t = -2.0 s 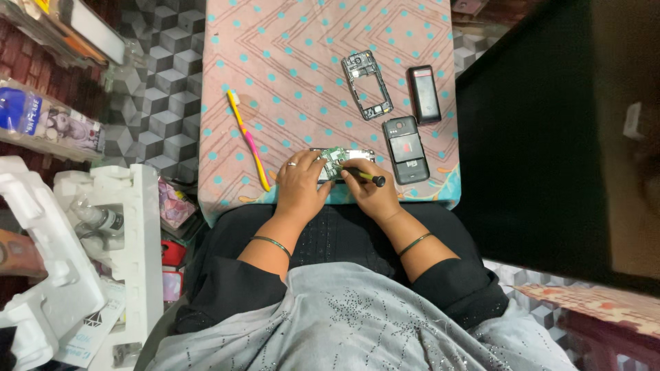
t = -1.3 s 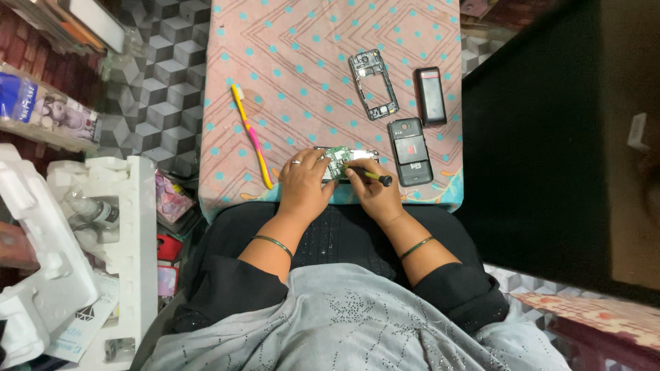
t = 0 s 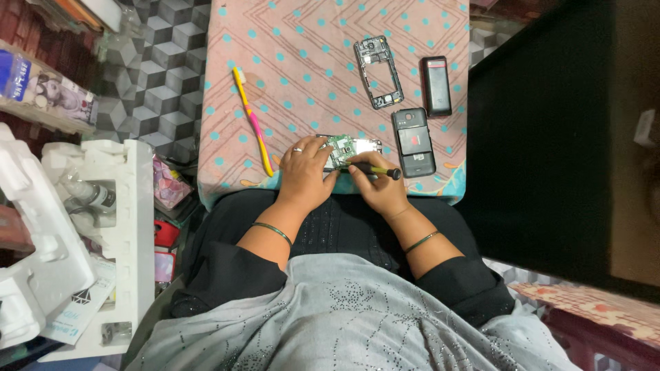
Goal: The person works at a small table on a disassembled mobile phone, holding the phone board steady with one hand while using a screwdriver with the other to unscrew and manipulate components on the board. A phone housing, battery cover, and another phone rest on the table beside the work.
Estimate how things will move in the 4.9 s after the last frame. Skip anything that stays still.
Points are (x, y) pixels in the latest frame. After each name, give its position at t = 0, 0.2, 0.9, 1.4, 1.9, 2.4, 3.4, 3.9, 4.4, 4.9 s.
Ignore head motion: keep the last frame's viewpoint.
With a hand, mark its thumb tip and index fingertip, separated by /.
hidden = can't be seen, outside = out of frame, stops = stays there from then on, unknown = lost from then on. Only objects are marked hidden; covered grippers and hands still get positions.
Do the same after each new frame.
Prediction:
yellow and black screwdriver: (374, 170) (370, 171) (397, 158) (377, 165) (376, 168) (376, 166) (382, 162) (394, 155) (386, 160) (386, 159)
right hand: (351, 168)/(353, 161) (348, 171)/(349, 161) (371, 154)/(373, 150) (356, 168)/(359, 163) (355, 169)/(356, 164) (355, 167)/(359, 163) (361, 161)/(365, 162) (373, 156)/(376, 150) (364, 158)/(367, 154) (366, 157)/(370, 154)

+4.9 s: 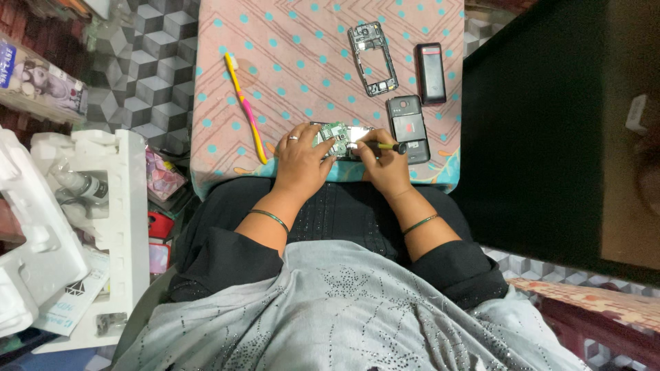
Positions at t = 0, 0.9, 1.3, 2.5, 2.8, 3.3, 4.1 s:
yellow and black screwdriver: (381, 145) (371, 154) (371, 153) (381, 146) (380, 146) (374, 155) (358, 158)
left hand: (333, 159)/(333, 141) (332, 159)/(331, 140) (332, 159)/(331, 139) (332, 159)/(332, 140) (332, 158)/(332, 141) (331, 159)/(322, 120) (331, 158)/(322, 119)
right hand: (361, 143)/(364, 141) (349, 155)/(351, 150) (349, 154)/(352, 150) (360, 143)/(364, 138) (358, 143)/(361, 140) (353, 148)/(355, 141) (340, 157)/(341, 144)

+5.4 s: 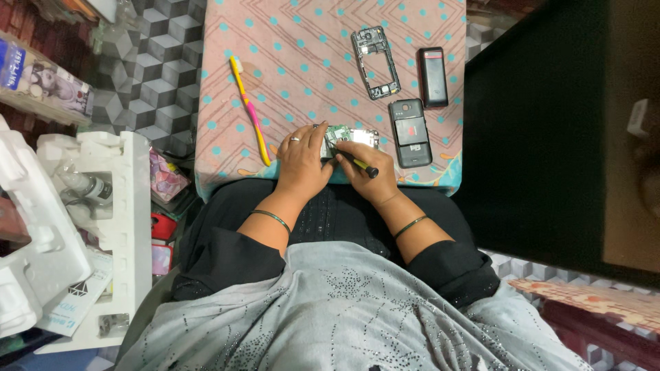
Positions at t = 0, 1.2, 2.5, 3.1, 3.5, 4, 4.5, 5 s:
yellow and black screwdriver: (356, 161) (366, 154) stops
right hand: (338, 157)/(339, 146) (347, 151)/(349, 141) stops

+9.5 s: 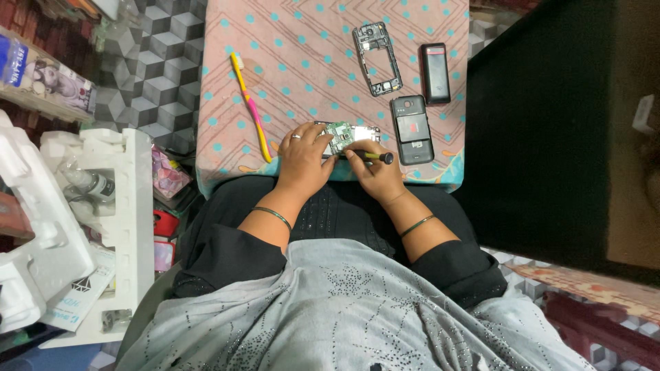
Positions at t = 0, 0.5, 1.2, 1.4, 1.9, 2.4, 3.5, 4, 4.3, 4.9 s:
left hand: (333, 159)/(330, 137) (334, 158)/(331, 138) (334, 161)/(331, 137) (334, 160)/(331, 136) (336, 161)/(331, 136) (336, 161)/(329, 126) (338, 161)/(332, 121) (334, 157)/(325, 127) stops
right hand: (349, 153)/(350, 149) (353, 148)/(353, 145) (348, 154)/(348, 148) (350, 153)/(351, 149) (354, 146)/(354, 141) (350, 149)/(352, 141) (352, 149)/(352, 140) (345, 148)/(346, 136) stops

